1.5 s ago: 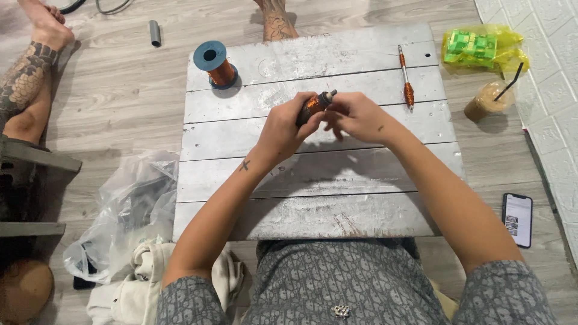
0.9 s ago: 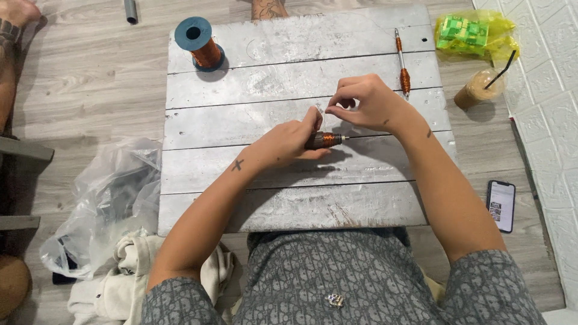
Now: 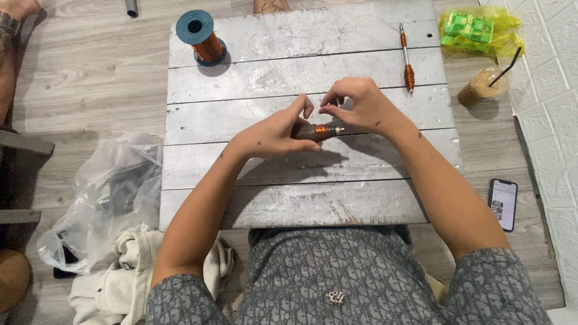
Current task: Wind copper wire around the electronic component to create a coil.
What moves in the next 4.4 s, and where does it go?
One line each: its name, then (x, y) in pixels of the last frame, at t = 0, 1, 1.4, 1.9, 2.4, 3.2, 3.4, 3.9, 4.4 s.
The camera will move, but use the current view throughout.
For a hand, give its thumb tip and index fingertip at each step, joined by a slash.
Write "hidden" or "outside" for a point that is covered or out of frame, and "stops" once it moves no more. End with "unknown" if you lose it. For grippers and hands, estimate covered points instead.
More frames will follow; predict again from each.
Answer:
dark cylindrical component with copper coil: (315, 132) (309, 124) (296, 107) (302, 140) (285, 107) (295, 106) (295, 102) (295, 100) (302, 135)
left hand: (318, 147)/(307, 120) (310, 142)/(295, 115) (301, 123)/(283, 103) (302, 155)/(290, 126) (291, 123)/(272, 98) (303, 123)/(282, 96) (300, 116)/(279, 90) (302, 120)/(280, 88) (301, 151)/(292, 120)
right hand: (320, 108)/(322, 107) (318, 113)/(320, 111) (312, 122)/(315, 119) (316, 110)/(318, 110) (304, 122)/(301, 121) (309, 116)/(308, 114) (308, 111)/(307, 110) (313, 112)/(308, 111) (312, 113)/(313, 111)

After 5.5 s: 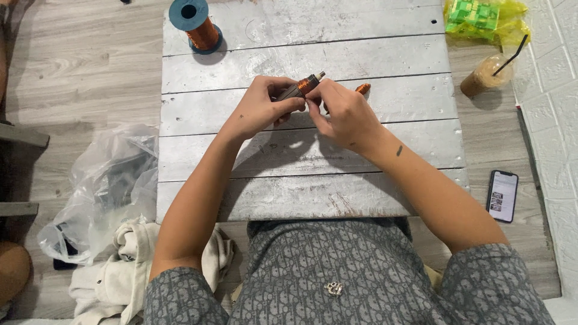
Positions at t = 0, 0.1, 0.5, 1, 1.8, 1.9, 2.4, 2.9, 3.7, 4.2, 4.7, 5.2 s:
dark cylindrical component with copper coil: (299, 89) (300, 90) (298, 91) (294, 84) (50, 38) (12, 46) (15, 119) (77, 64) (283, 82) (284, 86) (289, 114) (314, 127)
thin metal rod wound with copper wire: (359, 91) (359, 91) (359, 91) (360, 80) (361, 70) (367, 65) (416, 48) (399, 65) stops
left hand: (303, 104)/(309, 91) (306, 99)/(312, 92) (305, 91)/(307, 100) (299, 79)/(303, 92) (27, 26)/(59, 17) (1, 35)/(14, 27) (5, 97)/(7, 96) (53, 53)/(86, 44) (289, 76)/(296, 83) (290, 81)/(297, 90) (298, 108)/(295, 93) (321, 128)/(308, 114)
right hand: (310, 102)/(311, 99) (310, 103)/(311, 98) (306, 101)/(309, 99) (307, 98)/(307, 91) (345, 70)/(343, 58) (352, 66)/(353, 52) (394, 32)/(393, 36) (373, 43)/(380, 56) (307, 97)/(295, 110) (306, 99)/(302, 109) (311, 101)/(310, 108) (312, 99)/(310, 97)

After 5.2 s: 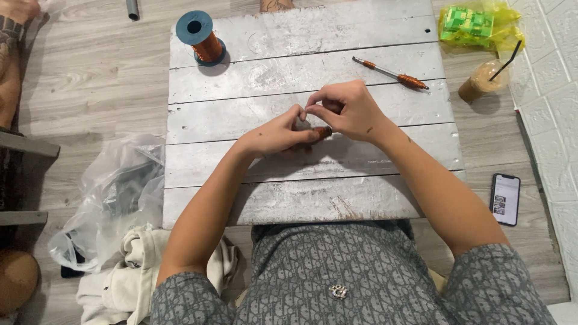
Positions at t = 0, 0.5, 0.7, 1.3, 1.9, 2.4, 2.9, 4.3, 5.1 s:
dark cylindrical component with copper coil: (312, 135) (283, 99) (281, 95) (275, 93) (275, 87) (272, 83) (284, 93) (298, 100) (302, 111)
left hand: (318, 135)/(306, 122) (290, 101)/(276, 84) (288, 106)/(273, 84) (287, 109)/(283, 87) (289, 104)/(285, 75) (286, 97)/(275, 87) (293, 109)/(293, 99) (292, 97)/(311, 107) (307, 113)/(301, 128)
right hand: (307, 107)/(306, 105) (307, 111)/(306, 112) (306, 115)/(304, 114) (307, 112)/(303, 110) (311, 117)/(308, 115) (306, 112)/(312, 115) (316, 109)/(314, 106) (323, 100)/(320, 99) (318, 118)/(317, 116)

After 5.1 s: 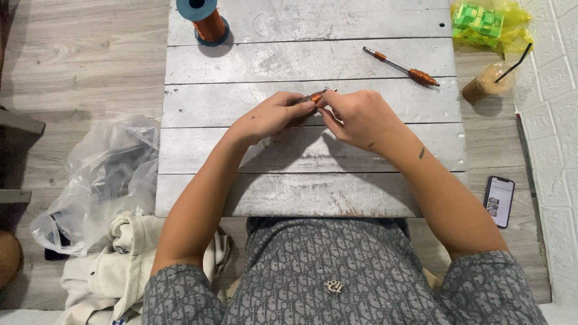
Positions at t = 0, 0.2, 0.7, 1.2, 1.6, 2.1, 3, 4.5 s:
dark cylindrical component with copper coil: (309, 102) (301, 89) (294, 89) (313, 154) (307, 97) (309, 134) (301, 113) (275, 62)
thin metal rod wound with copper wire: (401, 68) (401, 68) (401, 68) (401, 68) (401, 68) (401, 68) (401, 68) (337, 89)
left hand: (315, 105)/(307, 120) (306, 87)/(304, 102) (297, 84)/(301, 100) (316, 162)/(305, 164) (315, 106)/(307, 113) (312, 143)/(309, 141) (306, 123)/(302, 124) (291, 59)/(289, 70)
right hand: (326, 110)/(325, 108) (325, 102)/(316, 96) (326, 98)/(312, 95) (321, 120)/(321, 122) (327, 106)/(329, 108) (320, 114)/(327, 119) (317, 107)/(321, 111) (334, 91)/(333, 88)

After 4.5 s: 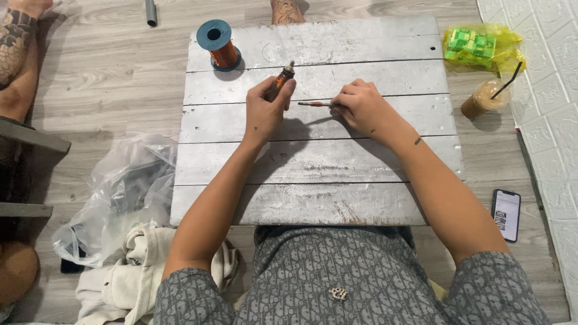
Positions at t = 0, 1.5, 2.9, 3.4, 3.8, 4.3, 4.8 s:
dark cylindrical component with copper coil: (279, 83) (149, 56) (286, 87) (308, 110) (318, 150) (298, 108) (304, 120)
thin metal rod wound with copper wire: (334, 105) (403, 55) (438, 59) stops
left hand: (293, 80)/(292, 90) (141, 40)/(166, 55) (297, 88)/(296, 101) (322, 119)/(314, 130) (326, 160)/(315, 160) (312, 111)/(300, 123) (316, 118)/(304, 135)
right hand: (335, 108)/(334, 106) (402, 54)/(404, 54) (331, 103)/(331, 80) (331, 113)/(331, 116) (325, 129)/(328, 129) (320, 121)/(315, 115) (320, 121)/(319, 120)

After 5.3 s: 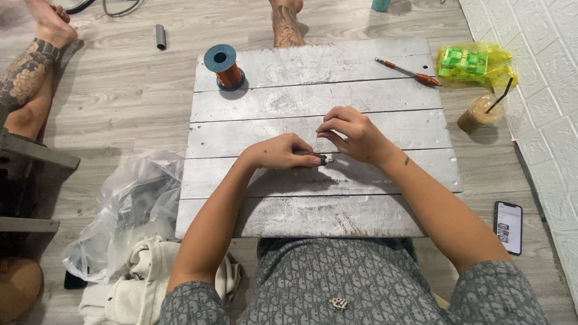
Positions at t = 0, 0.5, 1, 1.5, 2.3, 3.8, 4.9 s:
dark cylindrical component with copper coil: (312, 159) (306, 133) (307, 133) (310, 147) (311, 157) (303, 135) (291, 128)
left hand: (320, 160)/(309, 169) (314, 131)/(311, 143) (314, 129)/(305, 147) (319, 151)/(309, 156) (319, 159)/(307, 167) (312, 141)/(305, 150) (302, 130)/(291, 144)
right hand: (319, 132)/(319, 132) (318, 139)/(321, 139) (317, 142)/(316, 141) (319, 139)/(322, 138) (321, 148)/(323, 146) (316, 134)/(316, 133) (325, 135)/(324, 132)

